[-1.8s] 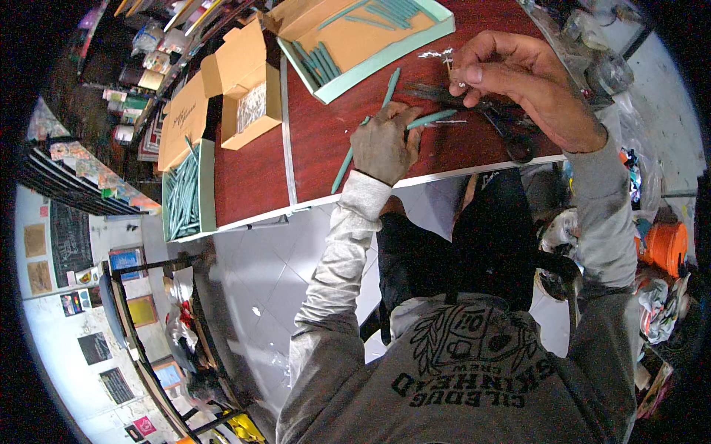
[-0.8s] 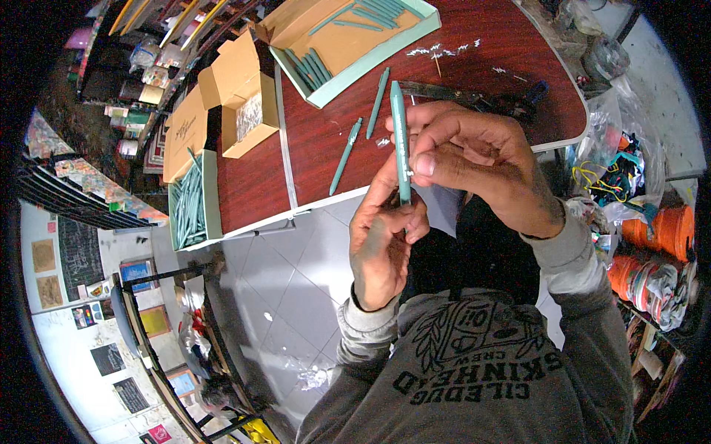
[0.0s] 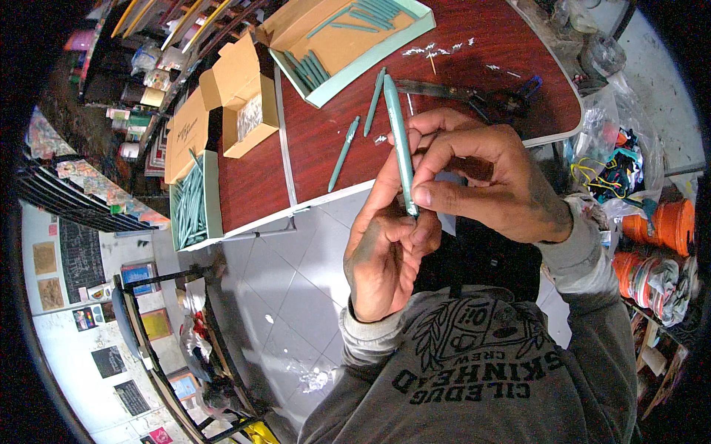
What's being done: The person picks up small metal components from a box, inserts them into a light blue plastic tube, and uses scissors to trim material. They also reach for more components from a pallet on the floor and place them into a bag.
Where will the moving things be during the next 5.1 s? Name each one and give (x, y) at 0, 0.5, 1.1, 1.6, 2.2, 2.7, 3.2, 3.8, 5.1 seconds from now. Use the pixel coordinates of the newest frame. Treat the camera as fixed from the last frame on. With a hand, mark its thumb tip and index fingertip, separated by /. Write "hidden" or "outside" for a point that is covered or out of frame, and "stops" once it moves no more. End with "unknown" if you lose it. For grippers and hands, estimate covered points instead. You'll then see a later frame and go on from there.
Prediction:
teal pen with white lettering: (401, 153) (403, 154) (414, 209) (417, 221) (411, 218) (431, 184) (439, 192) stops
left hand: (410, 230)/(404, 143) (413, 231)/(409, 144) (454, 238)/(420, 196) (457, 242)/(426, 199) (435, 239)/(416, 206) (417, 230)/(420, 200) stops
right hand: (426, 198)/(423, 189) (428, 203)/(428, 192) (470, 236)/(473, 223) (473, 233)/(478, 216) (470, 241)/(472, 228) (452, 211)/(450, 208) (448, 221)/(446, 216) stops

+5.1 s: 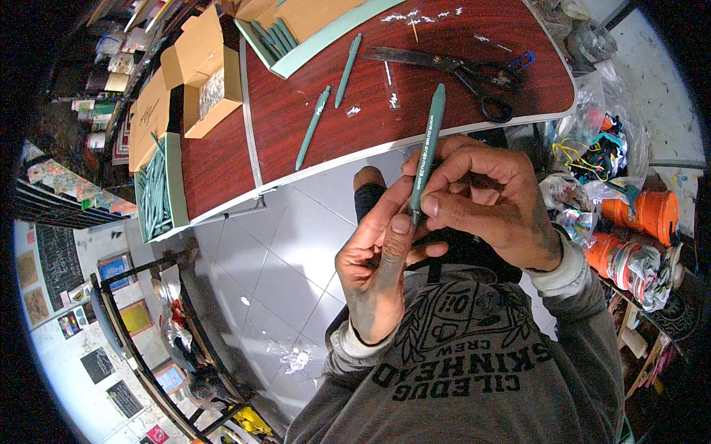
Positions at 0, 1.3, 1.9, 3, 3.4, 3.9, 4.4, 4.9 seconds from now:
teal pen with white lettering: (424, 166) (427, 167) (427, 169) (428, 171) (428, 170) (424, 170) (435, 170) (439, 170)
left hand: (401, 216)/(404, 181) (402, 223)/(405, 184) (403, 225)/(406, 188) (405, 232)/(407, 192) (403, 229)/(406, 190) (405, 222)/(397, 186) (407, 222)/(374, 177) (420, 227)/(384, 179)
right hand: (434, 212)/(432, 200) (431, 209)/(433, 200) (432, 210)/(433, 204) (432, 217)/(434, 208) (432, 217)/(433, 206) (429, 221)/(431, 205) (421, 191)/(418, 166) (426, 183)/(418, 176)

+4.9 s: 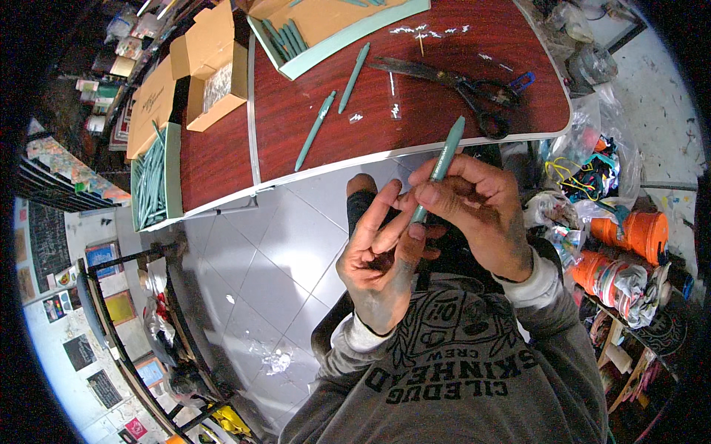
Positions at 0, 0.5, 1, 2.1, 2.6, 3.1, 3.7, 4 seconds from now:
teal pen with white lettering: (435, 180) (424, 188) (406, 192) (365, 200) (375, 206) (377, 210) stops
left hand: (414, 232)/(382, 185) (417, 227)/(402, 186) (420, 225)/(399, 186) (386, 221)/(382, 189) (383, 216)/(383, 186) (392, 221)/(385, 195) (381, 216)/(386, 196) (388, 223)/(388, 204)
right hand: (423, 191)/(415, 184) (420, 190)/(410, 194) (418, 194)/(398, 172) (423, 225)/(425, 192) (418, 229)/(419, 207) (420, 223)/(424, 212) (418, 234)/(426, 216) (418, 238)/(425, 220)

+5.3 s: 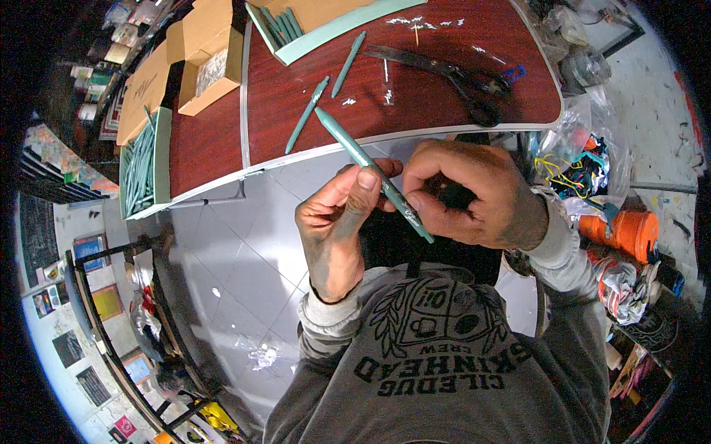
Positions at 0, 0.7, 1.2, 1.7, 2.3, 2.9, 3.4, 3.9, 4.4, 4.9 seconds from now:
teal pen with white lettering: (375, 174) (382, 169) (396, 174) (399, 183) (397, 185) (397, 186) (257, 156) hidden hidden hidden
teal pen with white lettering: (307, 114) (307, 114) (307, 114) (307, 114) (307, 114) (307, 114) (307, 114) (307, 114) (312, 106) (285, 108)
left hand: (370, 176)/(386, 163) (380, 173)/(392, 160) (393, 172)/(408, 168) (386, 175)/(412, 172) (379, 175)/(411, 173) (377, 176)/(409, 171) (235, 160)/(260, 145) (127, 183)/(133, 180) (305, 123)/(287, 116) (292, 111)/(281, 113)
right hand: (418, 201)/(417, 187) (417, 196)/(415, 184) (428, 198)/(426, 192) (427, 209)/(422, 202) (425, 219)/(414, 210) (428, 220)/(417, 212) (466, 225)/(467, 214) (596, 200)/(599, 203) (566, 233)/(569, 233) (554, 236)/(557, 234)

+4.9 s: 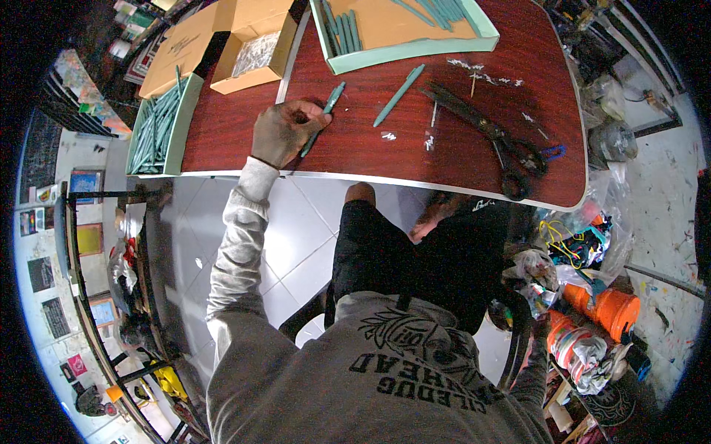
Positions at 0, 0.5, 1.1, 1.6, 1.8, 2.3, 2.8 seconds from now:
left hand: (328, 122)/(316, 120) (444, 260)/(446, 243) (428, 282)/(423, 272) (422, 277)/(421, 269) (420, 274)/(421, 267) (525, 304)/(533, 302) (518, 309)/(521, 306)
right hand: (538, 297)/(541, 296) (535, 306)/(539, 304) (530, 304)/(531, 307) (532, 297)/(532, 300) (531, 295)/(531, 298) (549, 294)/(545, 296) (564, 308)/(554, 310)

